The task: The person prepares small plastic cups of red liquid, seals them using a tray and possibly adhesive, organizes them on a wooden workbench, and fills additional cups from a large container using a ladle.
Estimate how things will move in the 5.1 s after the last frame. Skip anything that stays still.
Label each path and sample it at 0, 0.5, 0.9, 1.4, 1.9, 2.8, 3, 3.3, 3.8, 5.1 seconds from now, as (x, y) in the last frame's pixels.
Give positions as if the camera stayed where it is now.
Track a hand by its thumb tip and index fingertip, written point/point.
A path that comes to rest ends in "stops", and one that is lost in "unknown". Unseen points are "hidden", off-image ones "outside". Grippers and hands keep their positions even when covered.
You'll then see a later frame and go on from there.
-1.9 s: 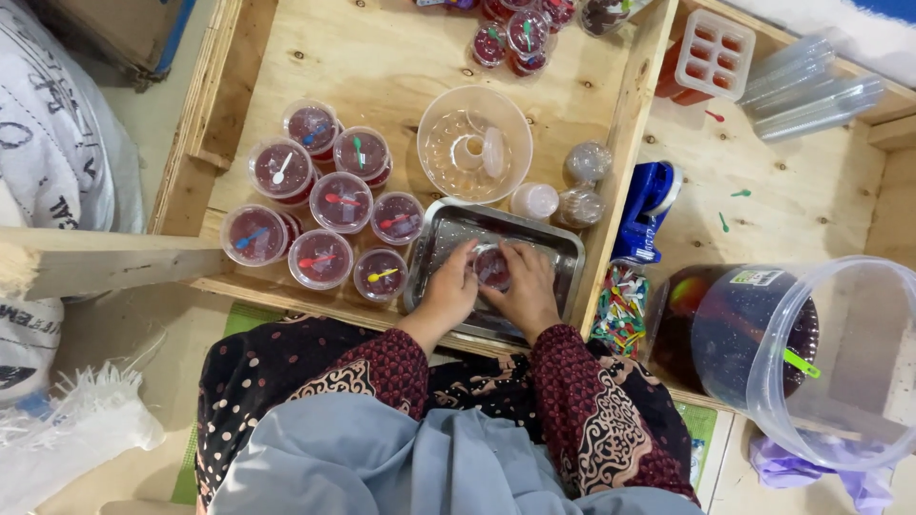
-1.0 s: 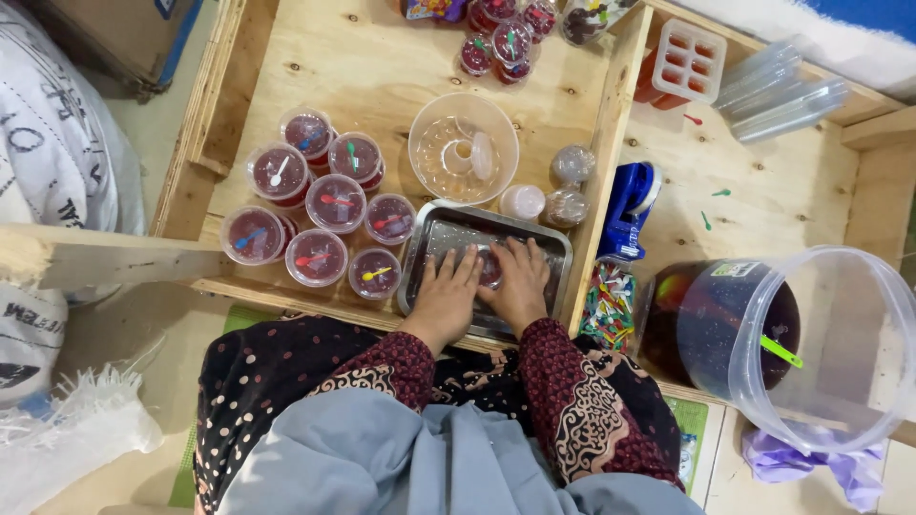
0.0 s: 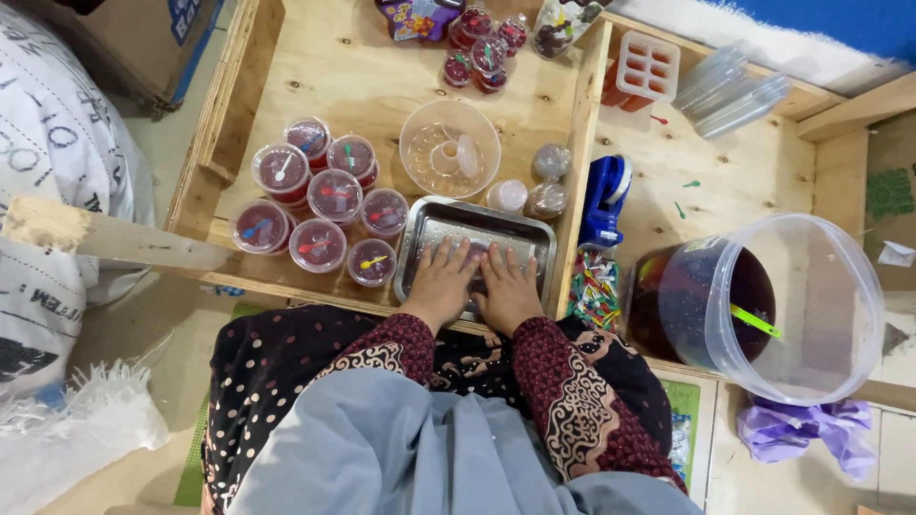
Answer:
small lidded cup of red liquid: (478, 263) (474, 268) (469, 264) (470, 266) (466, 264) (462, 268) stops
left hand: (461, 288)/(475, 259) (470, 286)/(476, 261) (470, 284)/(474, 263) (471, 285)/(474, 263) (469, 288)/(470, 264) (463, 289)/(463, 255) (466, 288)/(462, 246) (465, 289)/(461, 247) (464, 287)/(458, 246) (466, 288)/(467, 247)

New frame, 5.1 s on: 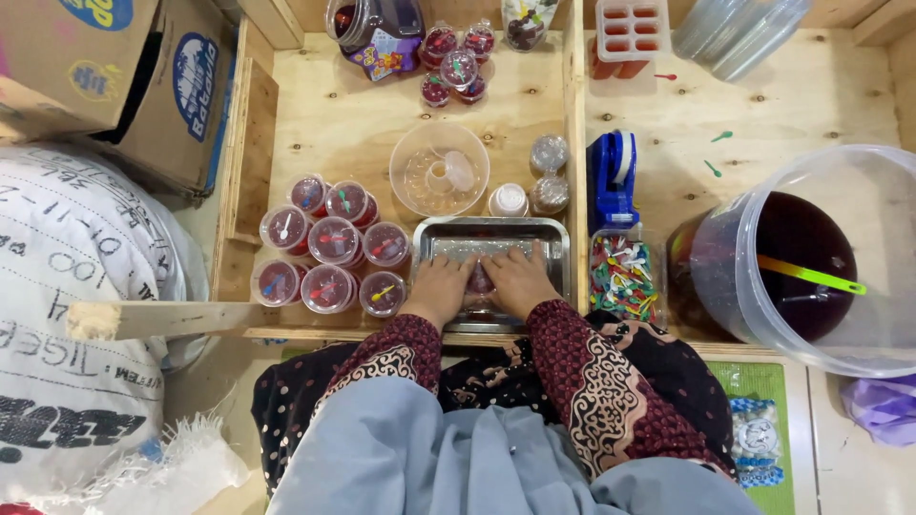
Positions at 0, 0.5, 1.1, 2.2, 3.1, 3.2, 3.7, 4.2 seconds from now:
tiny green plastic spoon: hidden hidden hidden hidden hidden (549, 348) (491, 351) (494, 326)
left hand: (481, 296)/(474, 255) (481, 293)/(470, 250) (552, 336)/(548, 294) (636, 339)/(632, 312) (560, 366)/(563, 336) (540, 375)/(543, 342) (489, 361)/(487, 346) (489, 339)/(490, 336)
right hand: (486, 299)/(485, 257) (485, 293)/(485, 255) (565, 305)/(559, 290) (629, 272)/(626, 276) (590, 304)/(585, 301) (561, 330)/(553, 321) (506, 355)/(496, 350) (505, 331)/(498, 321)

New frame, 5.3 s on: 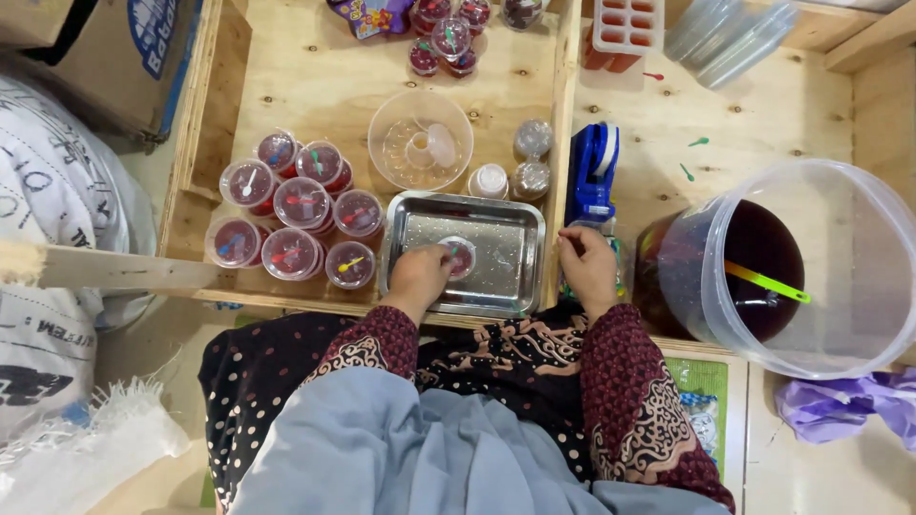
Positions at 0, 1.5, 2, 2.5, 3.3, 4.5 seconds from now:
left hand: (450, 266)/(449, 259) (580, 285)/(591, 257) (577, 278)/(583, 260) (576, 275)/(579, 259) (576, 298)/(590, 272) (420, 280)/(422, 263)
right hand: (558, 243)/(558, 234) (595, 209)/(598, 210) (607, 210)/(609, 213) (600, 227)/(598, 232) (596, 223)/(595, 231) (459, 279)/(460, 275)

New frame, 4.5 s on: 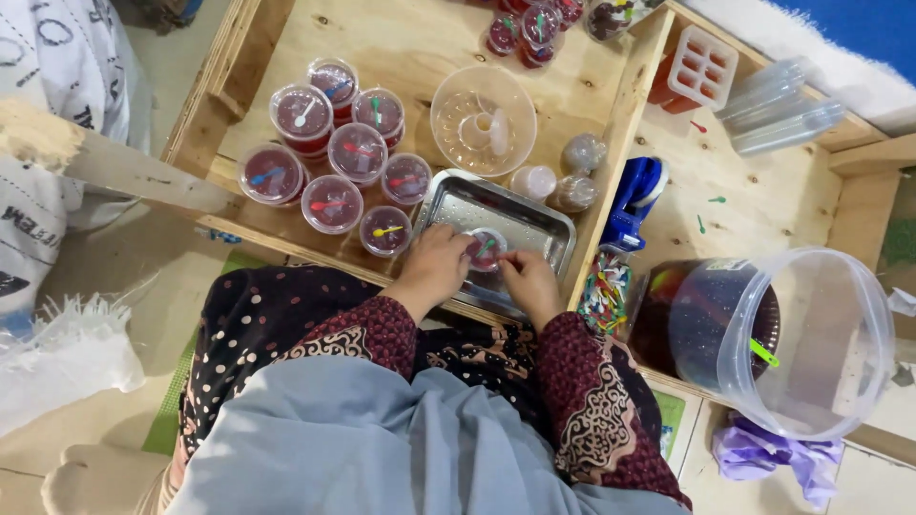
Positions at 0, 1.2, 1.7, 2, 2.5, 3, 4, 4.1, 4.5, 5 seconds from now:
small lidded cup of red liquid: (484, 250) (486, 247) (486, 247) (485, 246) (486, 249) (486, 248) (483, 248) (481, 249) (487, 242) (449, 142)
tiny green plastic spoon: (487, 246) (491, 244) (491, 245) (489, 243) (488, 247) (489, 246) (485, 243) (484, 243) (490, 234) (453, 139)
left hand: (467, 258)/(471, 241) (467, 258)/(480, 251) (467, 257)/(479, 248) (469, 257)/(479, 246) (467, 258)/(475, 246) (464, 261)/(476, 246) (464, 268)/(477, 246) (466, 265)/(476, 245) (473, 267)/(480, 241) (452, 198)/(438, 150)
right hand: (503, 267)/(501, 264) (489, 256)/(492, 254) (489, 255)/(493, 255) (486, 255)/(493, 257) (484, 256)/(509, 252) (501, 248)/(503, 254) (495, 249)/(500, 248) (496, 250)/(501, 246) (498, 236)/(503, 229) (471, 142)/(477, 136)

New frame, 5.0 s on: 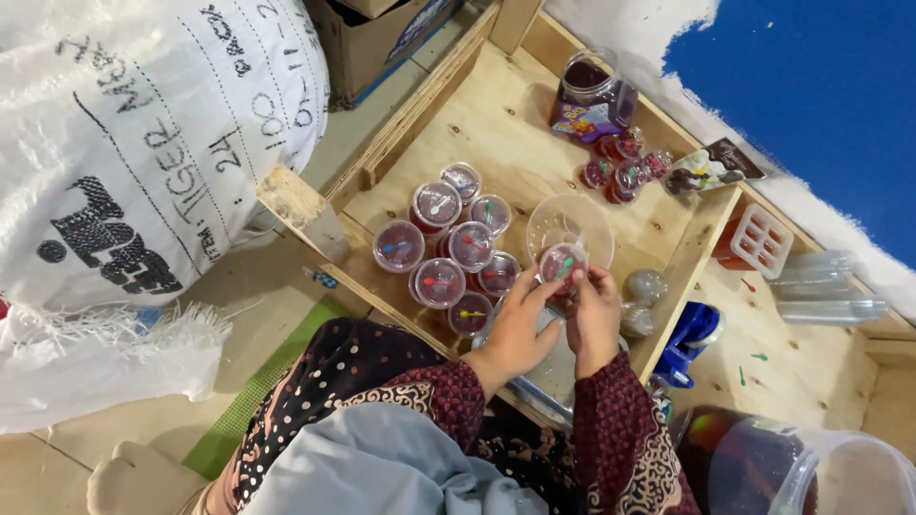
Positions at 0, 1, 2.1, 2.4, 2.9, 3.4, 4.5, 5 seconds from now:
small lidded cup of red liquid: (563, 267) (479, 171) stops
tiny green plastic spoon: (565, 265) (483, 167) stops
empty clear plastic cup: (608, 305) (608, 305) (608, 305) (608, 305) (608, 305) (608, 305) (605, 295) (626, 304)
left hand: (561, 322)/(561, 277) (485, 237)/(472, 217) (484, 233)/(470, 214) (538, 294)/(528, 271) (557, 456)/(557, 439) (574, 438)/(572, 419) (574, 396)/(578, 361) (570, 397)/(576, 361)
right hand: (579, 270)/(584, 266) (495, 173)/(498, 169) (519, 209)/(520, 204) (541, 304)/(541, 297) (551, 419)/(553, 399) (556, 423)/(560, 405) (606, 305)/(625, 289) (629, 316)/(657, 303)

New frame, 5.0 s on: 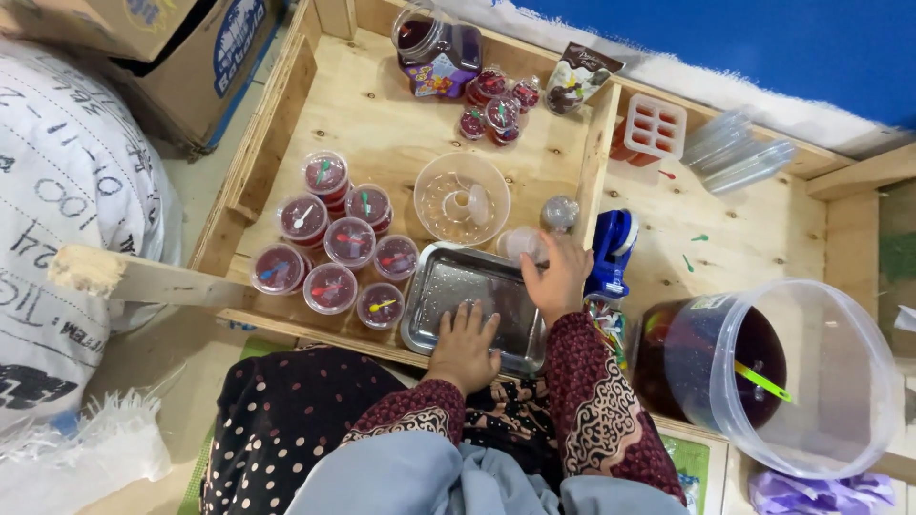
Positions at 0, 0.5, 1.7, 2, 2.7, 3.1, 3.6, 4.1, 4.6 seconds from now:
empty clear plastic cup: (522, 245) (528, 344) (570, 418) (685, 476) (677, 488) (671, 490) (681, 489) stops
green-handled ladle: (763, 382) (763, 382) (763, 382) (732, 368) (684, 356) (688, 362) (679, 360) (718, 350) (688, 384)
left hand: (496, 353)/(493, 317) (503, 365)/(507, 321) (591, 470)/(591, 399) outside/(707, 454) (684, 513)/(707, 466) (685, 513)/(709, 467) (684, 514)/(711, 469) (681, 508)/(708, 464) (677, 507)/(704, 461)
right hand: (522, 255)/(542, 232) (554, 350)/(555, 336) (684, 441)/(683, 426) (819, 421)/(815, 406) (749, 405)/(744, 402) (757, 406)/(752, 410) (737, 395)/(733, 384) (770, 375)/(759, 376) (737, 406)/(736, 400)

